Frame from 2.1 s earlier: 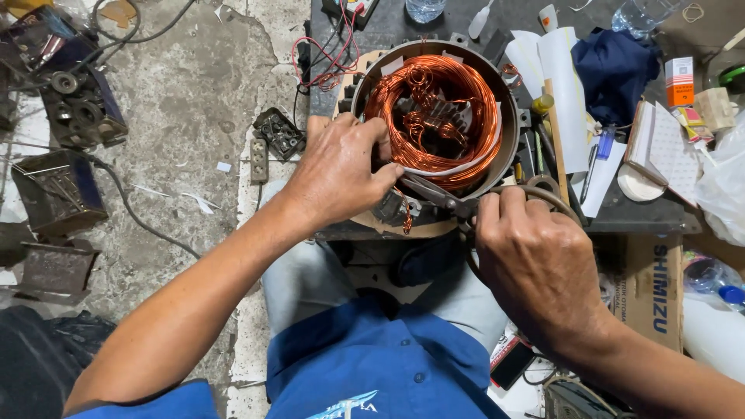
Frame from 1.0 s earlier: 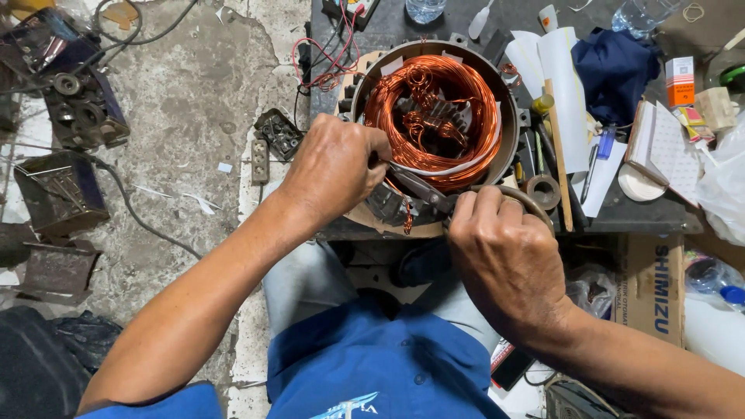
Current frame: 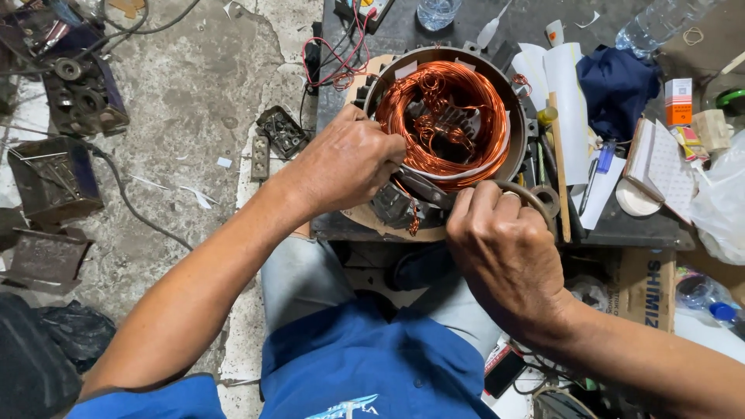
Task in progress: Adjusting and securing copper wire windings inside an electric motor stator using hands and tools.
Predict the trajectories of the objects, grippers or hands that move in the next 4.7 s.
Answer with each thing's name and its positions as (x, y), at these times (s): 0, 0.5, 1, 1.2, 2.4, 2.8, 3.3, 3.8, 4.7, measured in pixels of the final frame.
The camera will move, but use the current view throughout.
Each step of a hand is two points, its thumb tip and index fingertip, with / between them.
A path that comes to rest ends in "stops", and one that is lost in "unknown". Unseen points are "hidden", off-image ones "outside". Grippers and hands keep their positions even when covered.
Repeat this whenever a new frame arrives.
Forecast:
large metal scissors: (449, 203) (444, 199) (486, 215) (439, 220) (493, 207) (473, 209) (461, 207) (452, 202) (442, 198)
left hand: (388, 156)/(380, 174) (381, 160)/(390, 161) (377, 171)/(391, 172) (381, 165)/(396, 166) (398, 168)/(398, 167) (388, 156)/(387, 169) (384, 157)/(390, 167) (380, 156)/(396, 163) (373, 159)/(389, 168)
right hand: (482, 200)/(478, 224) (477, 201)/(474, 224) (506, 236)/(533, 237) (434, 240)/(455, 228) (510, 218)/(543, 231) (485, 215)/(516, 234) (490, 209)/(496, 238) (495, 198)/(489, 231) (479, 198)/(473, 225)

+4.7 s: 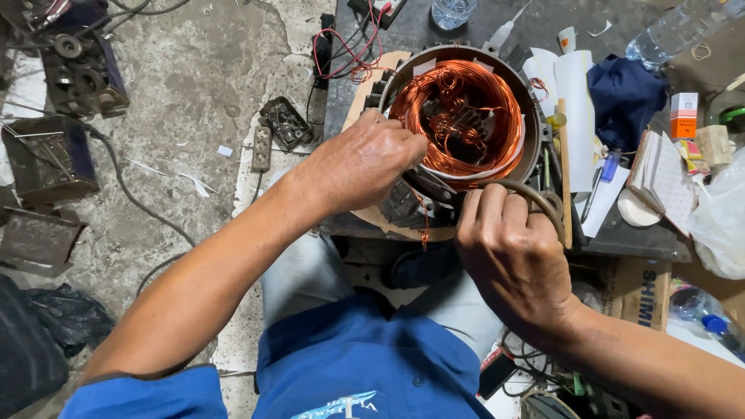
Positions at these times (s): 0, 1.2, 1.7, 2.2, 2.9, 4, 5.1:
large metal scissors: (458, 199) (458, 196) (458, 194) (452, 192) (453, 188) (535, 256) (543, 256)
left hand: (386, 155)/(401, 166) (389, 147)/(398, 169) (398, 156)/(403, 175) (405, 162)/(407, 172) (406, 164)/(401, 170) (396, 202)/(393, 164) (432, 226)/(432, 168)
right hand: (496, 201)/(487, 227) (493, 192)/(491, 220) (494, 194)/(486, 221) (486, 194)/(480, 218) (487, 190)/(478, 217) (533, 275)/(548, 264) (536, 269)/(543, 256)

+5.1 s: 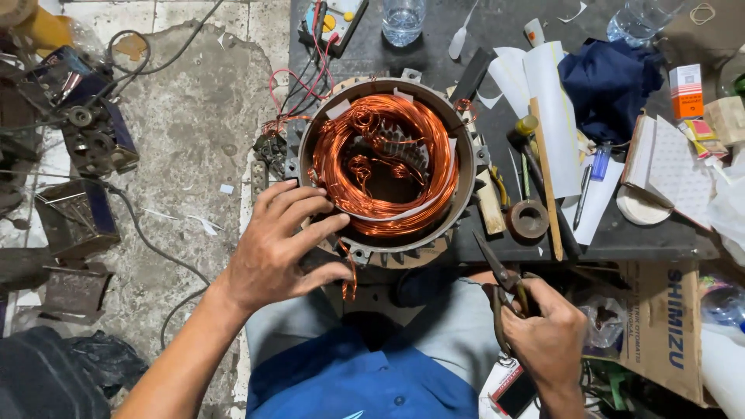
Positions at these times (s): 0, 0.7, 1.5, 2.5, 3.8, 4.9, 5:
large metal scissors: (508, 283) (535, 248) (500, 244) (486, 223) (485, 203) (498, 219) (496, 225)
left hand: (356, 277)/(344, 219) (385, 188)/(404, 164) (457, 142)/(459, 138) (451, 142)/(444, 128) (458, 141)/(441, 126) (378, 78)/(380, 76) (324, 75)/(326, 71)
right hand: (501, 298)/(508, 283) (520, 266)/(511, 263) (493, 264)/(527, 281) (484, 240)/(489, 262) (474, 213)/(516, 249) (495, 218)/(514, 214) (500, 213)/(512, 201)

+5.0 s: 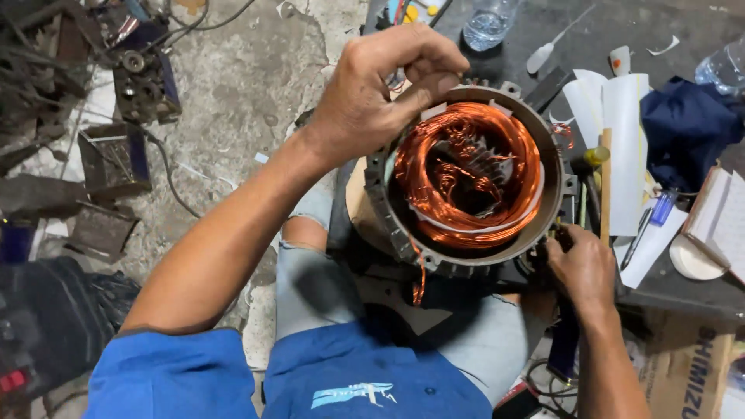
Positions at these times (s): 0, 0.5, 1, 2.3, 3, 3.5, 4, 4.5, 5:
large metal scissors: (542, 248) (558, 236) stops
left hand: (456, 73)/(462, 70) (415, 196)/(419, 192) (449, 220)/(449, 221) (452, 244)/(448, 232) (440, 255)/(450, 232) (445, 243)/(464, 219) (445, 246)/(463, 223) (353, 146)/(362, 118) (371, 115)/(391, 98)
right hand: (550, 237)/(564, 227) (557, 217)/(558, 202) (515, 218)/(511, 219) (537, 250)/(529, 218) (524, 254)/(514, 211) (505, 243)/(488, 216) (504, 244)/(489, 213) (570, 231)/(587, 186) (549, 216)/(559, 178)

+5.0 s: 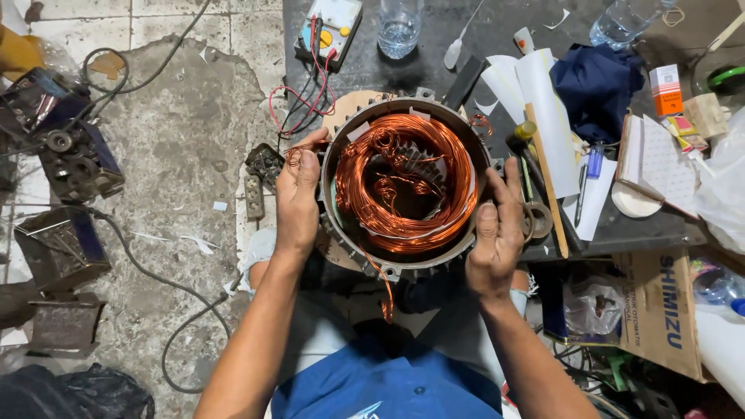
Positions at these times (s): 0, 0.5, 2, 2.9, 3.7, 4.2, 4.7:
left hand: (304, 151)/(322, 129) (290, 144)/(340, 113) (325, 273)/(309, 220) (356, 189)/(360, 166) (351, 184)/(369, 165) (342, 151)/(343, 147) (347, 139)/(340, 138)
right hand: (492, 204)/(492, 166) (502, 203)/(515, 168) (456, 127)/(440, 112) (433, 93)/(431, 94) (404, 225)/(392, 188) (402, 231)/(397, 206) (435, 207)/(428, 180)

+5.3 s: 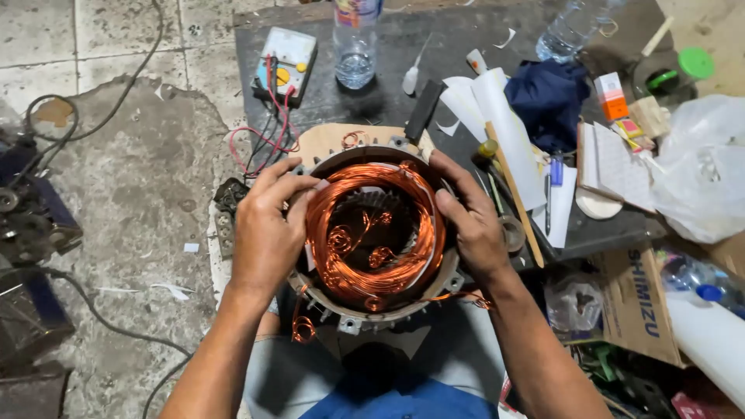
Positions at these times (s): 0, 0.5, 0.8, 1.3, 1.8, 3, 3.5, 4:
large metal scissors: (493, 233) (493, 233) (469, 213) (544, 180) (629, 143) (421, 162) (536, 133) (477, 157)
motor stator with copper windings: (375, 235) (380, 234) (379, 230) (365, 232) (347, 230) (336, 234) (354, 239) (366, 241)
left hand: (311, 191)/(320, 181) (318, 191)/(327, 181) (319, 186)/(324, 175) (311, 188)/(322, 177) (298, 192)/(301, 181) (293, 195)/(291, 186) (306, 196)/(316, 181) (310, 193)/(318, 186)
right hand: (440, 191)/(435, 156) (454, 198)/(450, 167) (479, 235)/(481, 213) (489, 245)/(490, 231) (606, 185)/(615, 176) (429, 164)/(450, 141) (525, 161)/(532, 133) (490, 178)/(499, 154)

